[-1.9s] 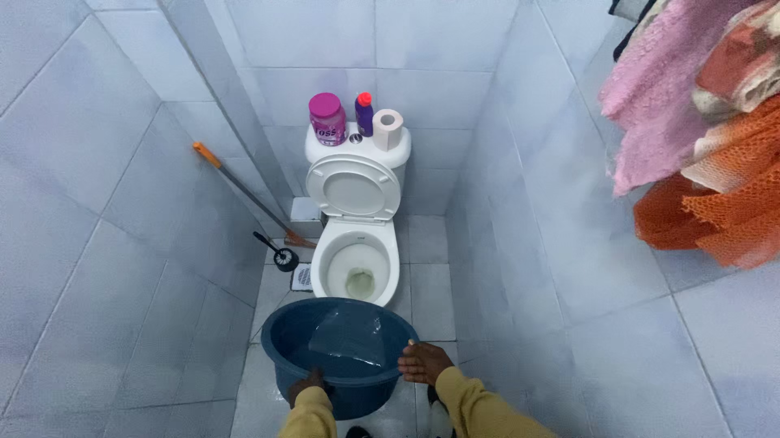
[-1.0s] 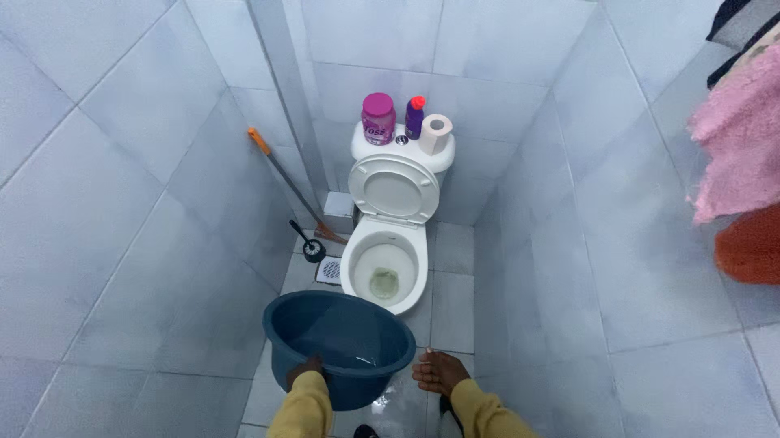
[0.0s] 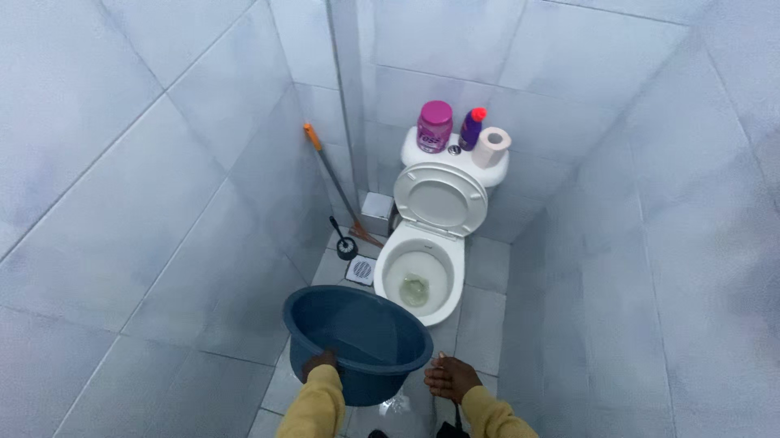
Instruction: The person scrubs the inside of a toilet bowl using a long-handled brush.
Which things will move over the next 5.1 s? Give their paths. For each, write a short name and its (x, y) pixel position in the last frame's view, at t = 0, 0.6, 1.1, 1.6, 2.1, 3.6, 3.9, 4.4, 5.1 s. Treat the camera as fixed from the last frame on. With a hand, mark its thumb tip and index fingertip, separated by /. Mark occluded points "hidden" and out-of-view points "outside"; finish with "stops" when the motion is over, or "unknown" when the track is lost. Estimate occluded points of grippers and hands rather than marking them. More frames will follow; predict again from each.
blue plastic basin: (356, 342) (348, 327) (354, 316) (359, 303) (368, 299) (349, 300) (357, 283) (370, 268) (373, 266)
left hand: (332, 345)/(338, 369) (322, 337)/(324, 359) (325, 325)/(324, 345) (332, 312)/(336, 330) (339, 312)/(339, 333) (319, 318)/(328, 341) (326, 296)/(322, 319) (340, 276)/(347, 299) (342, 270)/(339, 291)
right hand: (438, 353)/(437, 364) (438, 330)/(436, 340) (444, 319)/(436, 330) (454, 317)/(448, 332) (454, 317)/(447, 329) (414, 297)/(412, 311) (422, 279)/(413, 294) (426, 269)/(423, 286) (430, 270)/(426, 286)

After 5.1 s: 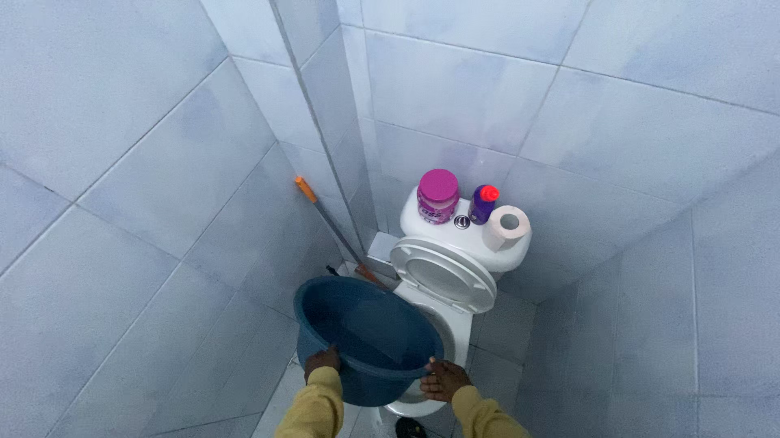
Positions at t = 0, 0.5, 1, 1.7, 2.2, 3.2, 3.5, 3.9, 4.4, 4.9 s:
blue plastic basin: (367, 338) (375, 335) (379, 336) (381, 338) (382, 341) (389, 342) (387, 344) (390, 345) (385, 345) (371, 343)
left hand: (332, 341)/(329, 361) (343, 341)/(345, 355) (347, 346)/(343, 354) (348, 345)/(344, 354) (348, 343)/(344, 354) (355, 346)/(357, 362) (356, 346)/(353, 358) (358, 349)/(362, 365) (353, 346)/(353, 364) (338, 342)/(333, 351)
right hand: (429, 354)/(424, 368) (435, 354)/(432, 368) (440, 358)/(435, 373) (437, 374)/(435, 385) (441, 374)/(436, 386) (446, 366)/(445, 384) (442, 369)/(437, 384) (446, 365)/(448, 384) (445, 362)/(444, 382) (434, 361)/(437, 380)

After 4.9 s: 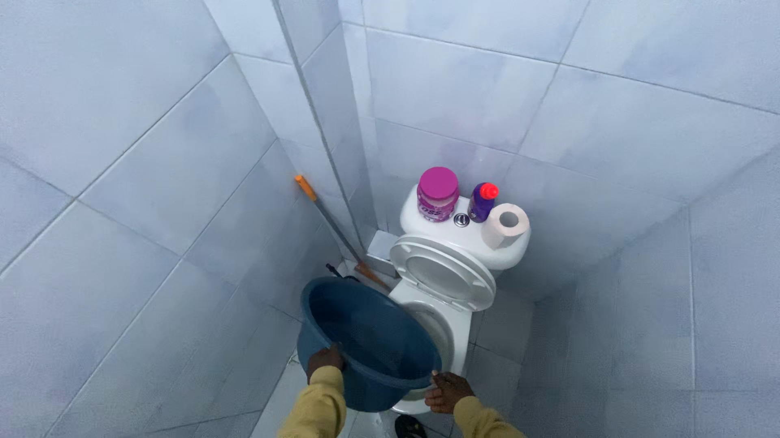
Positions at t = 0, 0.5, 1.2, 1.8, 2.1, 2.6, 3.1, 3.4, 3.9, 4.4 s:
blue plastic basin: (368, 342) (365, 328) (354, 358) (344, 363) (346, 366) (344, 381) (339, 393) (336, 396) (339, 402) (341, 410)
left hand: (335, 341)/(330, 349) (334, 332)/(333, 347) (317, 364)/(321, 391) (311, 365)/(312, 377) (309, 369)/(313, 388) (304, 379)/(308, 400) (299, 394)/(305, 418) (302, 390)/(303, 404) (301, 401)/(307, 426) (302, 409)/(302, 427)
right hand: (431, 359)/(433, 378) (432, 362)/(432, 375) (419, 369)/(427, 381) (414, 386)/(415, 397) (417, 393)/(416, 405) (404, 402)/(409, 408) (382, 431)/(403, 414) outside/(397, 414) outside/(378, 430) outside

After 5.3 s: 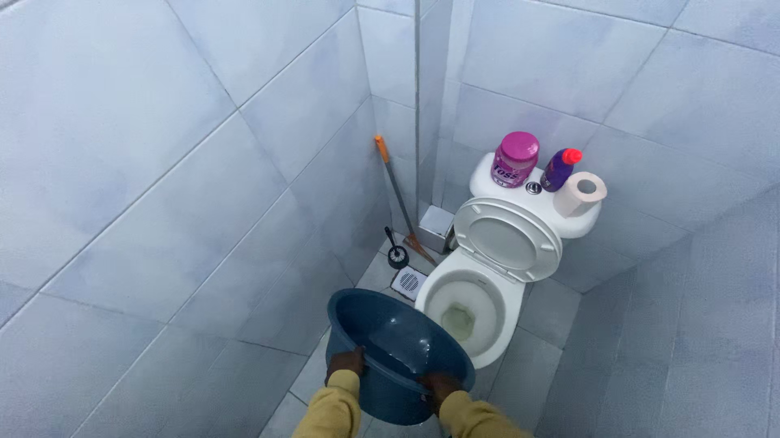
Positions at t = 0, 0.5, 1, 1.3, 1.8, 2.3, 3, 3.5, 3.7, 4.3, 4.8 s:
blue plastic basin: (397, 354) (401, 358) (407, 361) (408, 358) (410, 367) (410, 374) (412, 378) (417, 372) (419, 373) stops
left hand: (361, 346)/(363, 367) (364, 348)/(363, 374) (374, 350)/(372, 370) (373, 357)/(368, 366) (371, 369)/(365, 384) (373, 372)/(368, 385) (378, 371)/(375, 385) (380, 366)/(376, 382) (383, 365)/(377, 382) (388, 363)/(380, 381) (390, 362)/(384, 379)
right hand: (420, 380)/(418, 372) (420, 377)/(420, 384) (429, 405)/(417, 393) (423, 412)/(414, 401) (414, 418)/(410, 421) (414, 419)/(412, 405) (425, 429)/(419, 411) (428, 422)/(422, 404) stops

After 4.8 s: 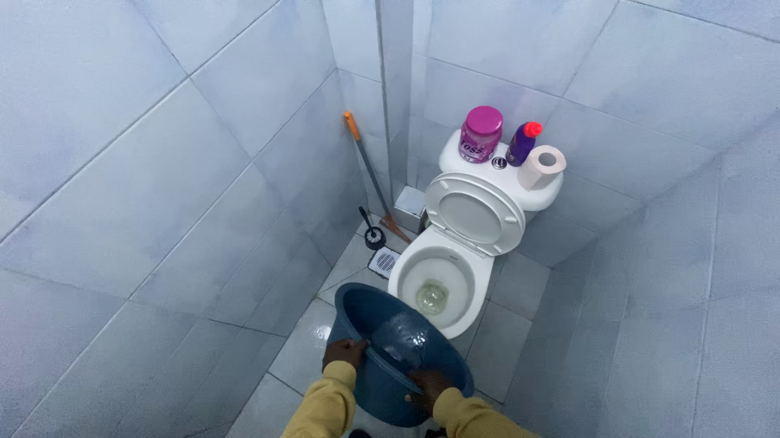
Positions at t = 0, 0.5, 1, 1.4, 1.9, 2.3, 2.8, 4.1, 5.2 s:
blue plastic basin: (400, 352) (405, 350) (411, 351) (414, 350) (420, 350) (422, 348) (424, 347) (428, 340) (435, 330)
left hand: (366, 341)/(360, 358) (372, 337)/(367, 352) (379, 334)/(373, 348) (383, 332)/(379, 346) (389, 330)/(382, 342) (389, 328)/(386, 341) (393, 325)/(383, 339) (396, 316)/(389, 328) (391, 307)/(387, 315)
right hand: (409, 397)/(402, 380) (412, 396)/(404, 378) (417, 396)/(410, 380) (418, 394)/(416, 381) (424, 393)/(421, 373) (425, 393)/(421, 375) (426, 389)/(421, 368) (426, 380)/(427, 359) (433, 363)/(432, 345)

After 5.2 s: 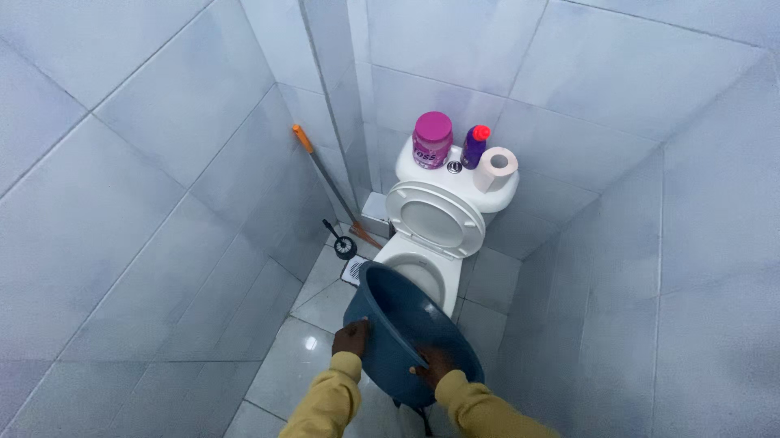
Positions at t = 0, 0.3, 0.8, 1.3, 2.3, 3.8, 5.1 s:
blue plastic basin: (412, 335) (415, 327) (412, 327) (416, 322) (417, 316) (413, 314) (419, 312)
left hand: (365, 317)/(363, 325) (366, 320)/(362, 327) (363, 322)/(360, 328) (363, 326)/(363, 331) (358, 326)/(362, 337) (350, 324)/(355, 333) (345, 332)/(351, 341)
right hand: (413, 368)/(411, 350) (413, 360)/(415, 342) (411, 360)/(413, 348) (415, 354)/(414, 341) (417, 344)/(419, 323) (413, 335)/(417, 319) (417, 333)/(419, 313)

